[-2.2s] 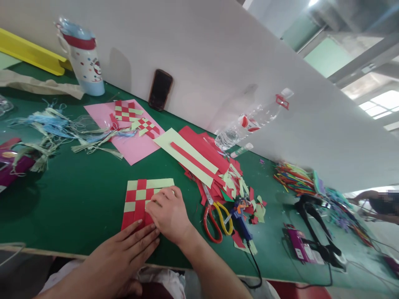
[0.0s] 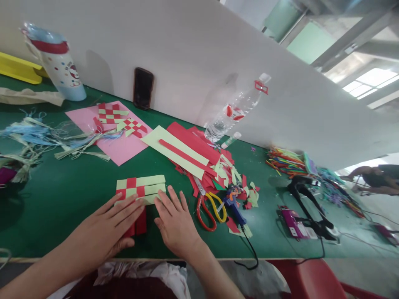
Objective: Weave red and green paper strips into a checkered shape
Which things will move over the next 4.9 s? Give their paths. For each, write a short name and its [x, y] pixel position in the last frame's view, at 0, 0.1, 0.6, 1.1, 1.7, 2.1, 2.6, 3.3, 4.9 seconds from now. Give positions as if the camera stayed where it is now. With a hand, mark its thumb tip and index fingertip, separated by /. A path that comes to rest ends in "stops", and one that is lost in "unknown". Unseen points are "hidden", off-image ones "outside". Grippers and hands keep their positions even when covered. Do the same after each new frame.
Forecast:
left hand: [134, 240]/[147, 211] [136, 233]/[147, 206] [137, 231]/[147, 206] [126, 214]/[140, 210] [131, 215]/[139, 209] [131, 214]/[140, 209] [130, 213]/[141, 208] [121, 216]/[141, 213] [136, 202]/[136, 205]
right hand: [156, 218]/[153, 199] [154, 219]/[152, 201] [162, 213]/[157, 199] [157, 207]/[153, 197] [152, 207]/[149, 201] [146, 205]/[152, 202] [150, 205]/[153, 205] [155, 201]/[158, 194] [148, 202]/[148, 195]

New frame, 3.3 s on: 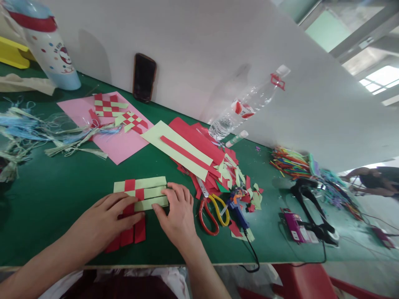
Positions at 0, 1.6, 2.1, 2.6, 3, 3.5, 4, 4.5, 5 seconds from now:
blue hot glue gun: [238, 210] [238, 210] [239, 206] [242, 206] [218, 214] [167, 215] [164, 213] [164, 213] [222, 199]
left hand: [120, 218]/[141, 215] [136, 204]/[135, 207] unknown
right hand: [156, 204]/[159, 195] [148, 207]/[148, 199] [237, 207]/[232, 200] [242, 213]/[245, 199] [217, 221]/[213, 210] [163, 223]/[163, 209] [162, 222]/[162, 209] [161, 222]/[162, 208] [216, 203]/[220, 191]

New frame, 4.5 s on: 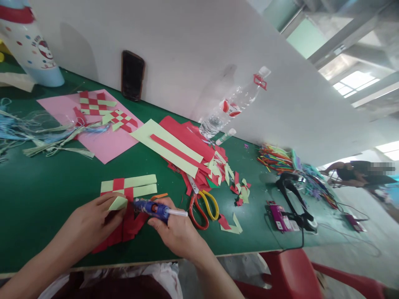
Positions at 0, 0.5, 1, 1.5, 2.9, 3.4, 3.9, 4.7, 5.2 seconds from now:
blue hot glue gun: [153, 209] [210, 194] [226, 195] [231, 213] [228, 208] stops
left hand: [122, 209]/[127, 206] [115, 213]/[130, 206] [103, 218]/[133, 203] [109, 196]/[116, 181] [117, 186]/[115, 179] [118, 193]/[113, 173] [100, 196]/[95, 172] [131, 241]/[140, 200] [130, 239]/[138, 205]
right hand: [151, 219]/[152, 204] [204, 197]/[208, 186] [221, 198]/[230, 186] [218, 209]/[216, 197] [128, 206]/[128, 189] [119, 218]/[126, 197] [133, 228]/[136, 209] [166, 205]/[157, 195] [214, 202]/[207, 193]

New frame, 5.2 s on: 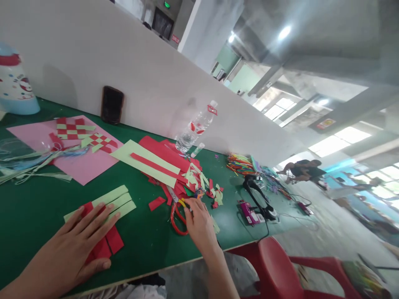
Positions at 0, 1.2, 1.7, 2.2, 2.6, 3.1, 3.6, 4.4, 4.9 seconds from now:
blue hot glue gun: [200, 196] [202, 208] [227, 208] [224, 211] stops
red and yellow handled scissors: [178, 208] [178, 208] [178, 208] [179, 209] [179, 207] [194, 208] [169, 228] [144, 237] [141, 231]
right hand: [190, 204]/[185, 198] [202, 219]/[203, 209] [233, 217]/[231, 211] [189, 215]/[187, 203] [185, 216]/[182, 198] [188, 215]/[191, 197] [162, 249]/[165, 213] [142, 262]/[141, 230] [138, 253]/[141, 223]

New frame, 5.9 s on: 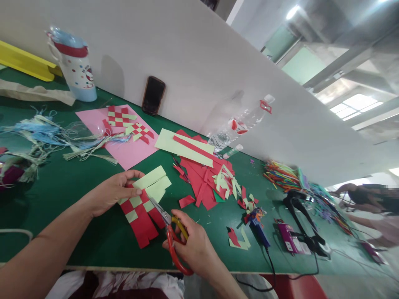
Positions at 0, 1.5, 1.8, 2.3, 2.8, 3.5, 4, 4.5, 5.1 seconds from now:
red and green woven paper: [140, 206] [142, 208] [142, 208] [142, 210] [139, 200] [131, 215] [123, 217] [123, 218] [127, 230]
red and yellow handled scissors: [170, 223] [169, 224] [169, 224] [168, 225] [188, 222] [170, 186] [143, 180] [184, 182] [217, 220]
short green paper strip piece: hidden hidden hidden hidden [159, 197] [159, 197] [172, 194] [180, 193] [203, 217]
left hand: [147, 190]/[145, 178] [148, 192]/[146, 181] [148, 193]/[146, 182] [150, 193]/[147, 182] [144, 184]/[139, 173] [117, 201]/[114, 178] [106, 245]/[118, 227] [111, 252]/[124, 236] [120, 195]/[131, 182]
right hand: [165, 243]/[169, 211] [163, 244]/[168, 212] [162, 245]/[167, 215] [163, 247]/[167, 216] [180, 239]/[185, 214] [167, 199]/[172, 179] [143, 195]/[145, 173] [183, 196]/[188, 177] [208, 233]/[214, 212]

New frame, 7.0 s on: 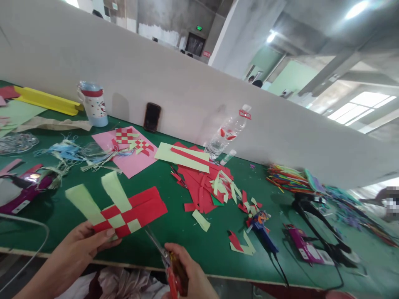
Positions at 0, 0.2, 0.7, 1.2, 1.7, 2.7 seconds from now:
red and green woven paper: [121, 214] [126, 208] [133, 204] [132, 205] [132, 205] [135, 206]
red and yellow handled scissors: [168, 261] [168, 253] [169, 247] [168, 245] [168, 242] [169, 246]
left hand: [117, 227]/[113, 224] [124, 221]/[120, 216] [130, 222]/[127, 221] [138, 228]/[137, 219] [139, 226]/[141, 216] [142, 223]/[144, 220]
right hand: outside/[161, 248] [162, 291]/[160, 240] [160, 277]/[163, 231] [155, 276]/[161, 236] [155, 272]/[160, 234] [154, 277]/[159, 241]

